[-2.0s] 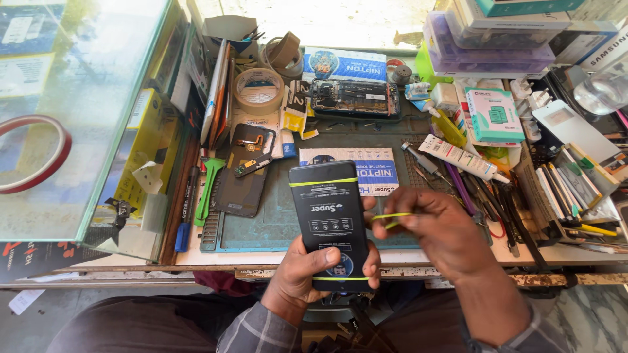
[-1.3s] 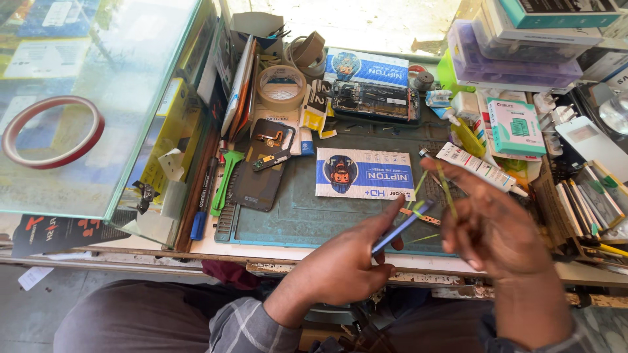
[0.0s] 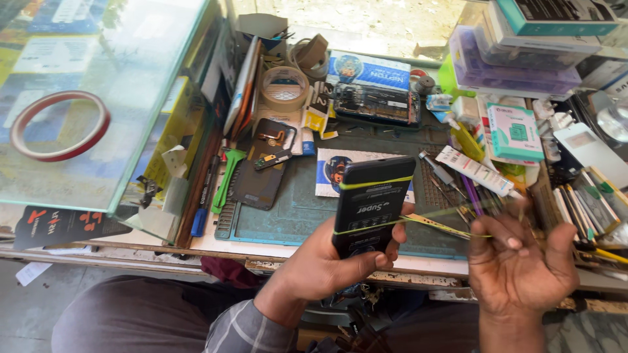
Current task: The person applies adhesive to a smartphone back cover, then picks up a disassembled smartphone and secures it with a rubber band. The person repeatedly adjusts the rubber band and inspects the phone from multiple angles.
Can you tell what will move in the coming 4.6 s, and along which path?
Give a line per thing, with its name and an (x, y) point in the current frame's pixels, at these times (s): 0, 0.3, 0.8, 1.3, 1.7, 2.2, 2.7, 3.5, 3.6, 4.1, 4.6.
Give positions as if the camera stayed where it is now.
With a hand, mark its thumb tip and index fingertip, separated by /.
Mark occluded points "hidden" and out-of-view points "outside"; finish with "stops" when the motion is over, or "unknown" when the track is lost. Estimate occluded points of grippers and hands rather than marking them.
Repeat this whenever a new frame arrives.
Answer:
black smartphone with printed screen protector: (369, 218) (402, 246) (390, 226) (390, 219) (392, 217) (371, 221) (385, 224) (412, 217) (410, 214) (398, 217) (383, 224)
yellow-green rubber band: (412, 220) (444, 223) (373, 237) (375, 231) (377, 230) (399, 228) (417, 226) (394, 225) (393, 222) (382, 224) (374, 233)
left hand: (383, 265)/(408, 207) (376, 276)/(404, 229) (371, 254)/(376, 214) (395, 260)/(387, 228) (401, 260)/(386, 218) (387, 261)/(403, 218) (405, 272)/(425, 214) (379, 239)/(383, 202) (379, 235)/(380, 205) (395, 272)/(385, 216) (385, 268)/(388, 212)
right hand: (579, 229)/(513, 217) (554, 223)/(429, 184) (386, 278)/(391, 264) (385, 244)/(389, 233) (385, 246)/(390, 234) (456, 228)/(464, 239) (547, 213)/(486, 209) (399, 263)/(403, 249) (397, 258)/(404, 245) (429, 241)/(460, 189) (418, 236)/(423, 177)

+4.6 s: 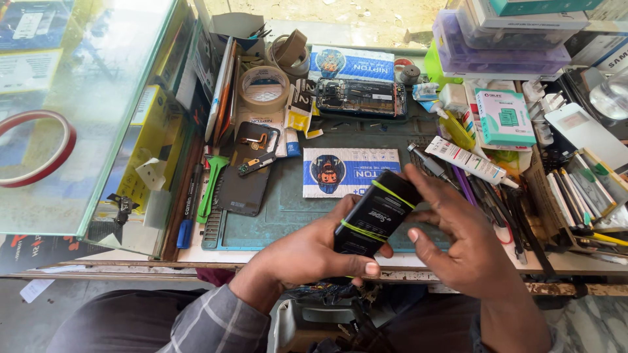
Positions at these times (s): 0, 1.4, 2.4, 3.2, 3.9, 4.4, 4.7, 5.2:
black smartphone with printed screen protector: (371, 222) (361, 242) (375, 243) (381, 223) (376, 221) (375, 224) (446, 199) (450, 202)
yellow-green rubber band: (363, 231) (360, 245) (380, 245) (389, 228) (382, 226) (382, 230) (449, 207) (453, 210)
left hand: (375, 268)/(377, 209) (369, 275)/(389, 257) (319, 188)/(365, 224) (301, 173)/(353, 190) (321, 195)/(340, 184) (319, 194)/(343, 188) (340, 206)/(340, 182) (345, 203)/(350, 139)
right hand: (408, 233)/(409, 171) (411, 211)/(409, 182) (391, 270)/(383, 207) (385, 260)/(401, 192) (373, 258)/(398, 192) (374, 263)/(397, 198) (425, 242)/(466, 182) (434, 242)/(468, 185)

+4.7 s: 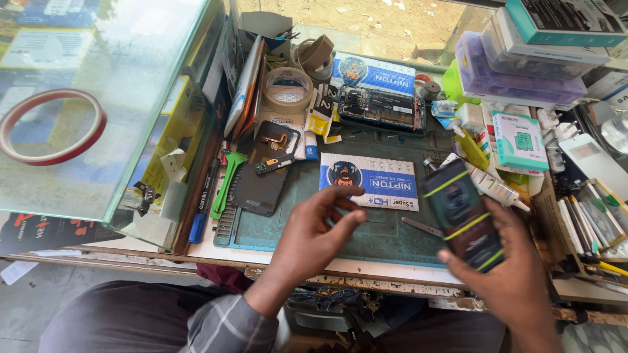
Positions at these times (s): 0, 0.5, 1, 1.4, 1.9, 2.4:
black smartphone with printed screen protector: (464, 218) (468, 221) (478, 191) (396, 175) (393, 153) (385, 69)
yellow-green rubber band: (467, 227) (471, 229) (480, 202) (400, 185) (403, 164) (395, 70)
blue and white Nipton screen protector packet: (369, 181) (379, 181) (400, 156) (404, 152) (384, 115) (378, 72)
left hand: (363, 216)/(361, 191) (363, 213)/(373, 150) (395, 193)/(368, 130) (376, 180)/(394, 150) (379, 181)/(351, 122) (351, 225)/(344, 174)
right hand: (441, 259)/(485, 203) (450, 259)/(487, 206) (461, 233)/(494, 176) (387, 216)/(415, 159) (391, 199)/(423, 137) (407, 96)/(395, 57)

